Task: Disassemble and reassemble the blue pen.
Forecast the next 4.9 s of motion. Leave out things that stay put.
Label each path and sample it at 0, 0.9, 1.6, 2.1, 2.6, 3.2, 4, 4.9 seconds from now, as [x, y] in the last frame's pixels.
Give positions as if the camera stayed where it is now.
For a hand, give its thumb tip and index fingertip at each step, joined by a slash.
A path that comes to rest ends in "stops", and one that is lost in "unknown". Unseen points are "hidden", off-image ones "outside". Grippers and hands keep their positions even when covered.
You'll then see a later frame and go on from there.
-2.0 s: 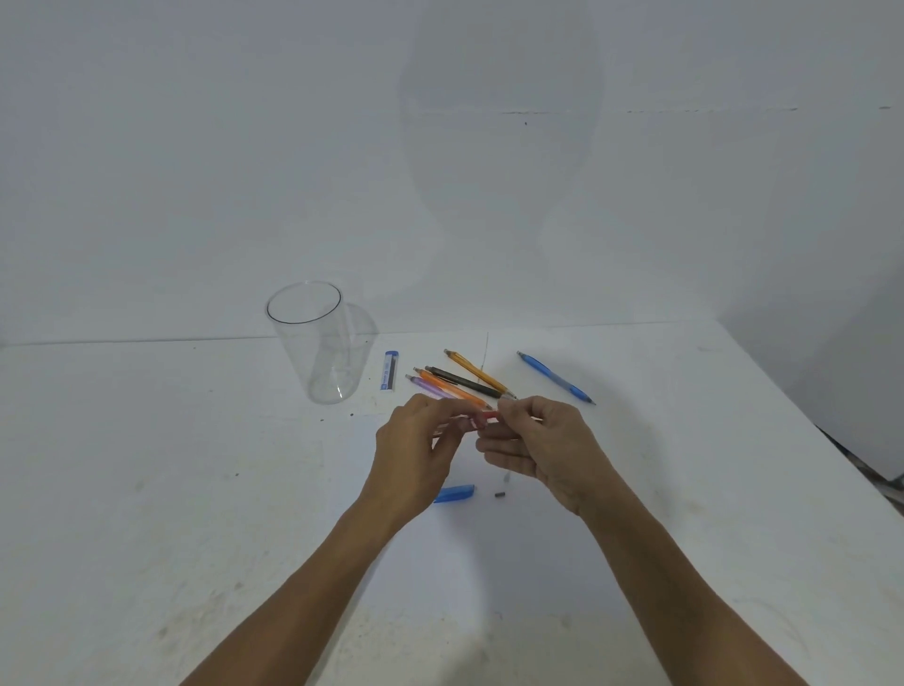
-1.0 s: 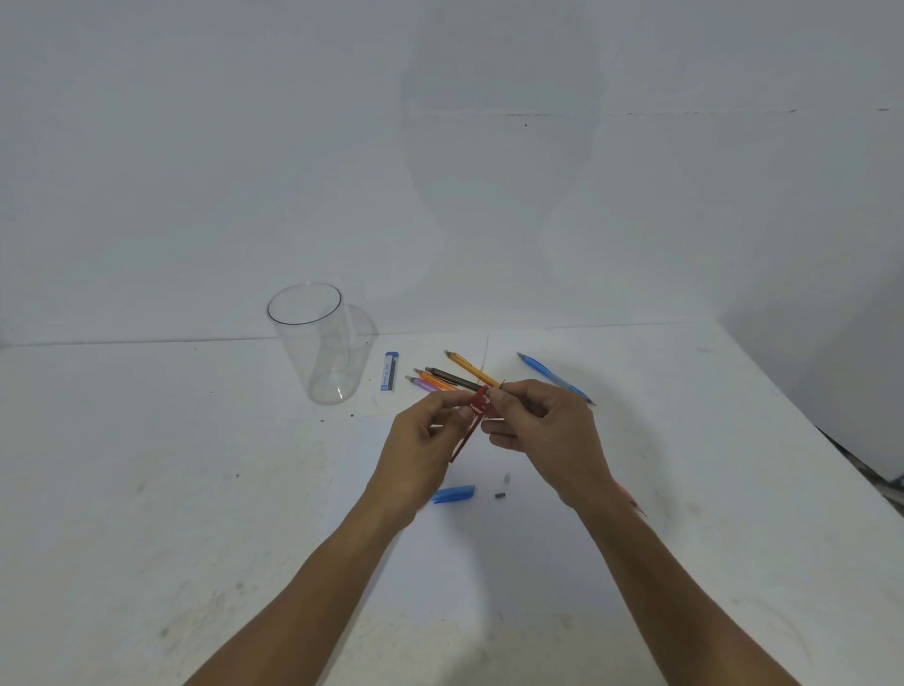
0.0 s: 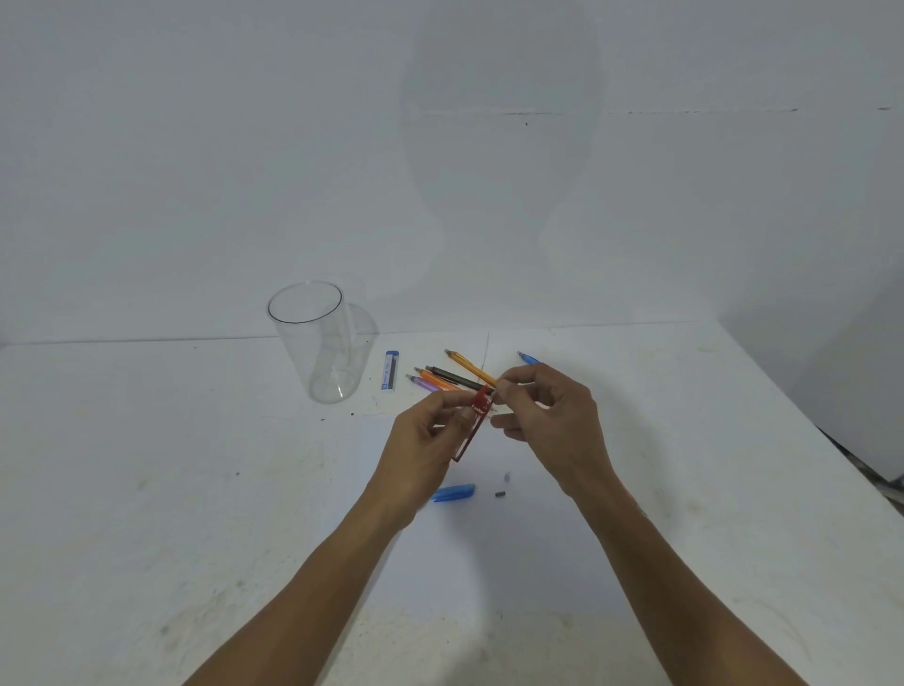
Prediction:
left hand: [469, 403]/[479, 390] [470, 408]/[479, 397] [464, 402]/[473, 393] [464, 405]/[473, 380] [458, 412]/[470, 377] [462, 414]/[467, 393] [490, 421]/[486, 408] [489, 434]/[480, 425]
right hand: [501, 378]/[500, 382] [512, 364]/[511, 370] [508, 381]/[500, 371] [501, 395]/[490, 398] [501, 392]/[492, 394] [498, 400]/[491, 400] [496, 405]/[488, 407] [504, 414]/[501, 414]

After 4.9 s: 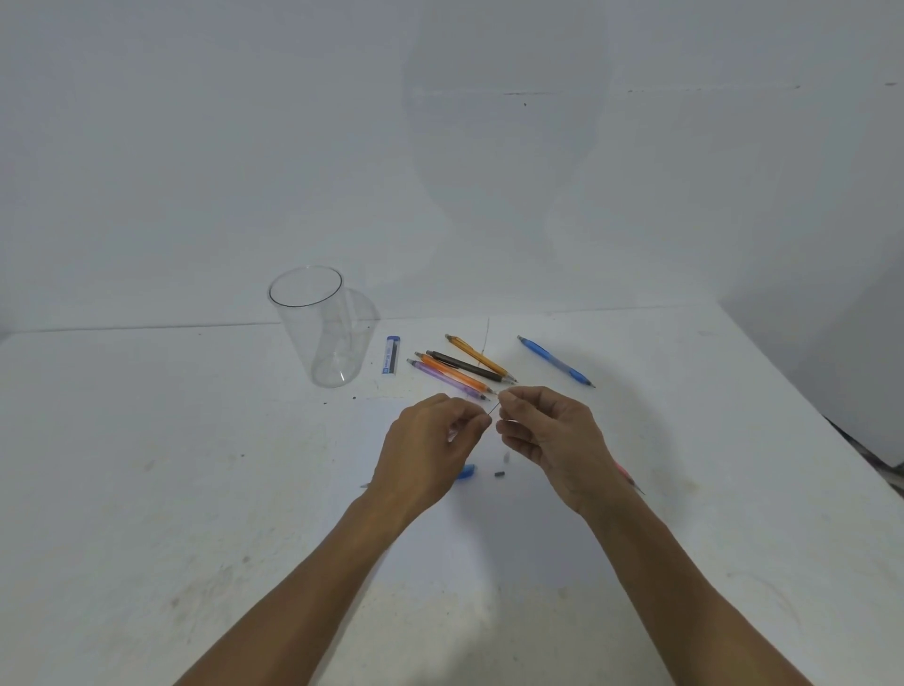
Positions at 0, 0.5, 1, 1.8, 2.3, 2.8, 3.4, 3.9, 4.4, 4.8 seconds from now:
blue mechanical pencil: [462, 472] [462, 472] [454, 463] [454, 394] [455, 397] [462, 388] [468, 385] [470, 387] [477, 386] [478, 387]
left hand: [488, 414]/[480, 406] [486, 420]/[482, 411] [471, 465]/[468, 442] [484, 399]/[482, 382] stops
right hand: [503, 394]/[500, 395] [489, 413]/[483, 411] [499, 419]/[494, 413] [507, 382]/[504, 371] [506, 382]/[501, 372] [502, 381]/[500, 369] [502, 383]/[496, 374] [499, 385]/[494, 378] [496, 390]/[488, 377] [504, 384]/[502, 367]

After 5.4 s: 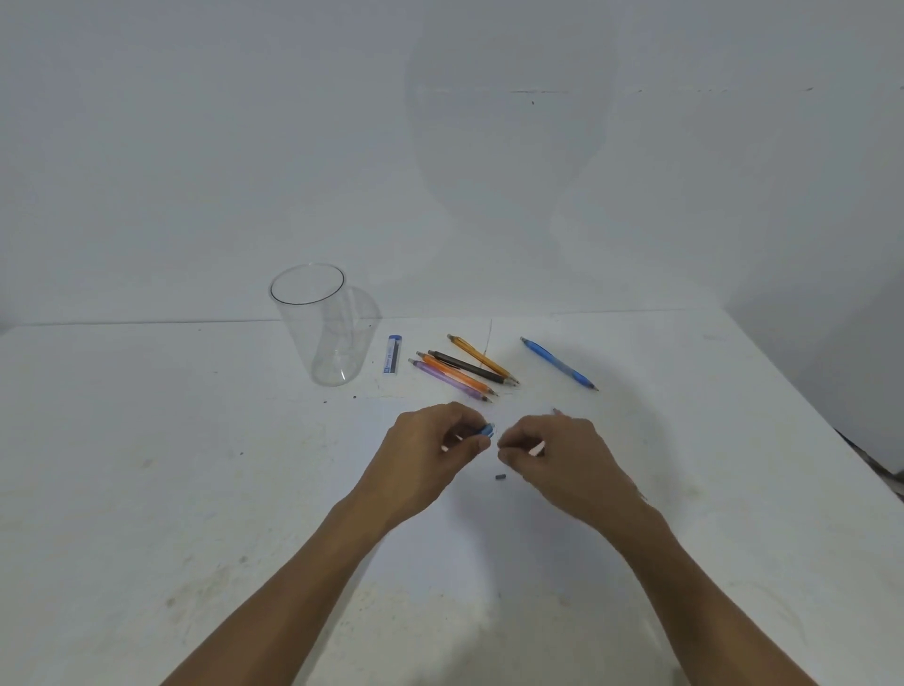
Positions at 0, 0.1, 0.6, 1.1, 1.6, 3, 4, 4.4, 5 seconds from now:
blue mechanical pencil: [482, 431] [480, 447] [480, 450] [488, 431] [489, 427] [485, 423] [488, 418] [495, 409] [525, 415]
small dark pencil eraser: [500, 477] [500, 477] [500, 458] [499, 439] [499, 421] hidden hidden hidden hidden
small clear pencil cap: [507, 459] [507, 459] [507, 459] [507, 459] [507, 459] [499, 402] [495, 407] hidden hidden
left hand: [489, 433]/[487, 417] [487, 449]/[485, 432] [487, 451]/[483, 435] [490, 430]/[492, 416] [490, 428]/[492, 414] [486, 424]/[488, 410] [490, 418]/[488, 402] [489, 410]/[491, 399] [488, 414]/[495, 420]
right hand: [499, 444]/[495, 437] [497, 461]/[491, 451] [493, 471]/[491, 461] [510, 413]/[502, 409] [504, 417]/[498, 409] [511, 402]/[500, 401] [502, 410]/[493, 407] [509, 401]/[498, 397] [560, 363]/[532, 361]

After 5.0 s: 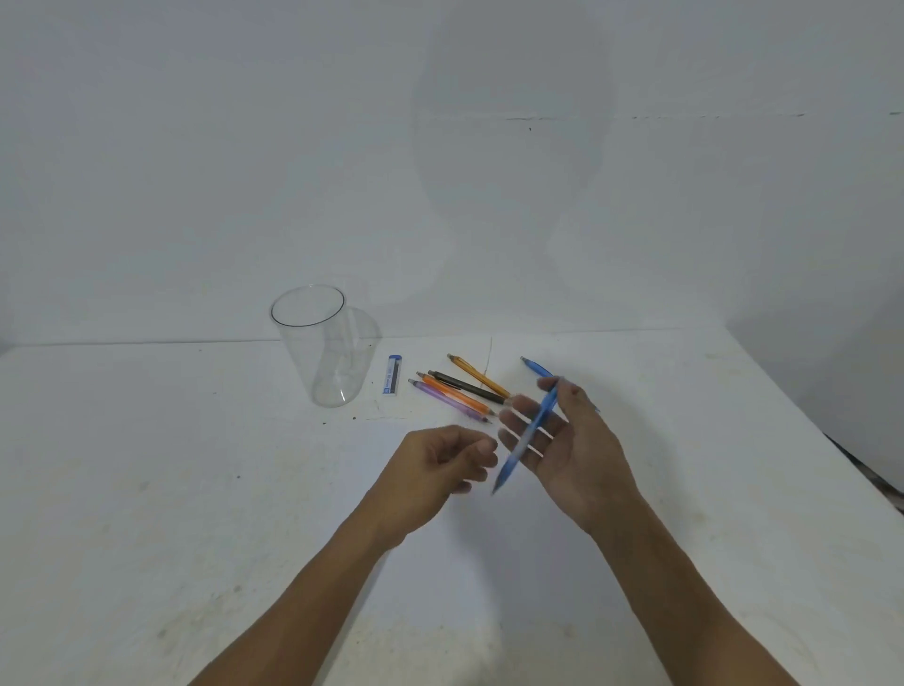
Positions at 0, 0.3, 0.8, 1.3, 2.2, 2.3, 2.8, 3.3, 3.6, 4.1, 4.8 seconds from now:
blue mechanical pencil: [525, 438] [546, 426] [556, 435] [557, 434] [554, 431] [555, 431] [559, 425] [560, 424] [560, 423] [559, 424] [581, 424]
left hand: [488, 437]/[496, 443] [470, 430]/[506, 471] [458, 434]/[500, 473] [460, 435]/[498, 473] [465, 435]/[500, 468] [465, 436]/[500, 467] [468, 436]/[500, 467] [470, 435]/[504, 464] [471, 434]/[504, 463] [487, 441]/[506, 464] [543, 475]/[547, 477]
right hand: [560, 385]/[532, 383] [599, 373]/[563, 387] [602, 384]/[584, 405] [610, 383]/[585, 404] [608, 385]/[589, 403] [608, 385]/[591, 403] [610, 386]/[591, 401] [612, 386]/[591, 401] [610, 385]/[590, 401] [609, 384]/[587, 400] [573, 392]/[564, 386]

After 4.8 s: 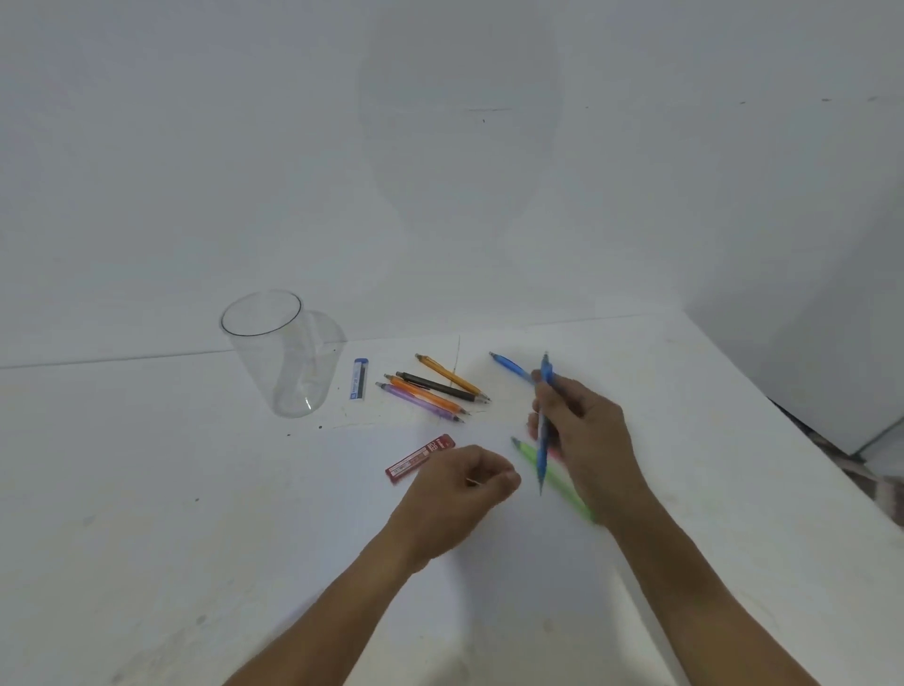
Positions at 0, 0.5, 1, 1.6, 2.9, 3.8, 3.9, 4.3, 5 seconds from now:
blue mechanical pencil: [544, 423] [518, 458] [514, 452] stops
blue mechanical pencil: [520, 372] [520, 372] [520, 372] [518, 368] [435, 493] [421, 504] stops
small clear pencil cap: hidden hidden hidden hidden [451, 426] [463, 458] [465, 461] [470, 475] hidden
left hand: [515, 472]/[519, 474] [522, 482]/[518, 463] [517, 461]/[512, 445] [491, 396]/[493, 381] [442, 446]/[446, 446] [451, 496]/[452, 474] [453, 494]/[452, 474] [444, 492]/[441, 474] [447, 494]/[441, 473]
right hand: [540, 386]/[531, 381] [513, 458]/[520, 440] [513, 449]/[521, 438] [525, 364]/[521, 358] [445, 477]/[435, 471] [456, 485]/[447, 477] [456, 483]/[449, 478] [472, 471]/[471, 464] [469, 476]/[461, 457]

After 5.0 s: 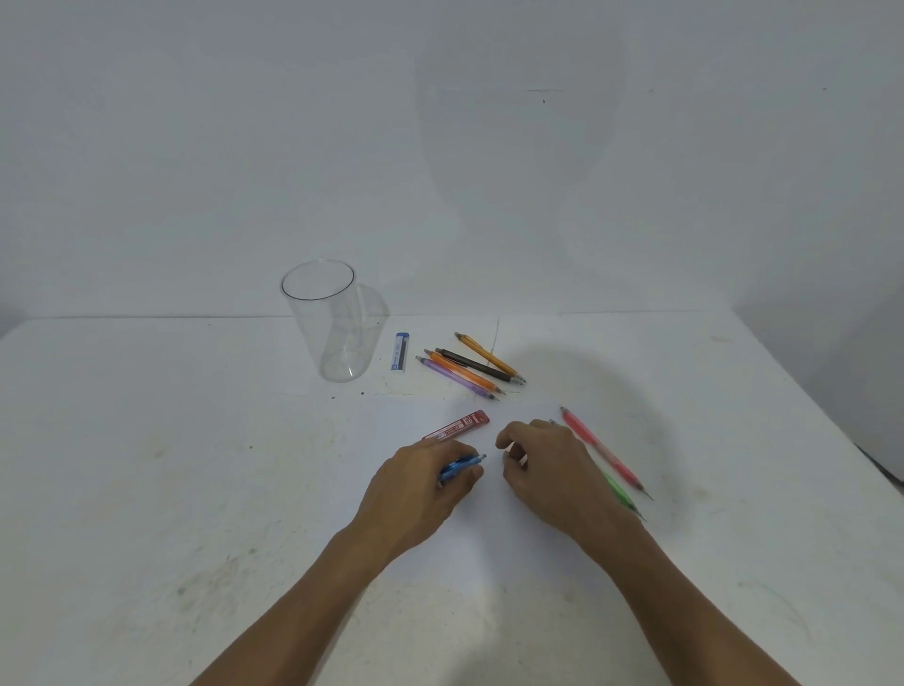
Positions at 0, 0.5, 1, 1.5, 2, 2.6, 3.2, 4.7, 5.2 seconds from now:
red pencil lead case: [455, 427] [455, 427] [455, 427] [455, 427] [455, 427] [455, 427] [470, 421] [479, 389] [483, 407]
blue mechanical pencil: [451, 471] [452, 472] [450, 475] [450, 476] [452, 487] [450, 487] [433, 501] stops
small dark pencil eraser: [483, 457] [489, 455] [490, 459] [503, 466] [505, 478] [505, 478] [506, 477] [506, 477] hidden
left hand: [481, 463]/[476, 445] [485, 468]/[483, 446] [485, 468]/[485, 448] [477, 470]/[480, 446] [479, 480]/[477, 452] [482, 482]/[475, 460] [487, 420]/[474, 398] [474, 388]/[492, 377] [478, 403]/[495, 391]
right hand: [503, 450]/[495, 432] [488, 451]/[481, 438] [492, 454]/[485, 449] [506, 461]/[501, 451] [508, 471]/[505, 457] [506, 471]/[503, 457] [511, 419]/[505, 413] [510, 387]/[494, 386] [488, 410]/[471, 415]

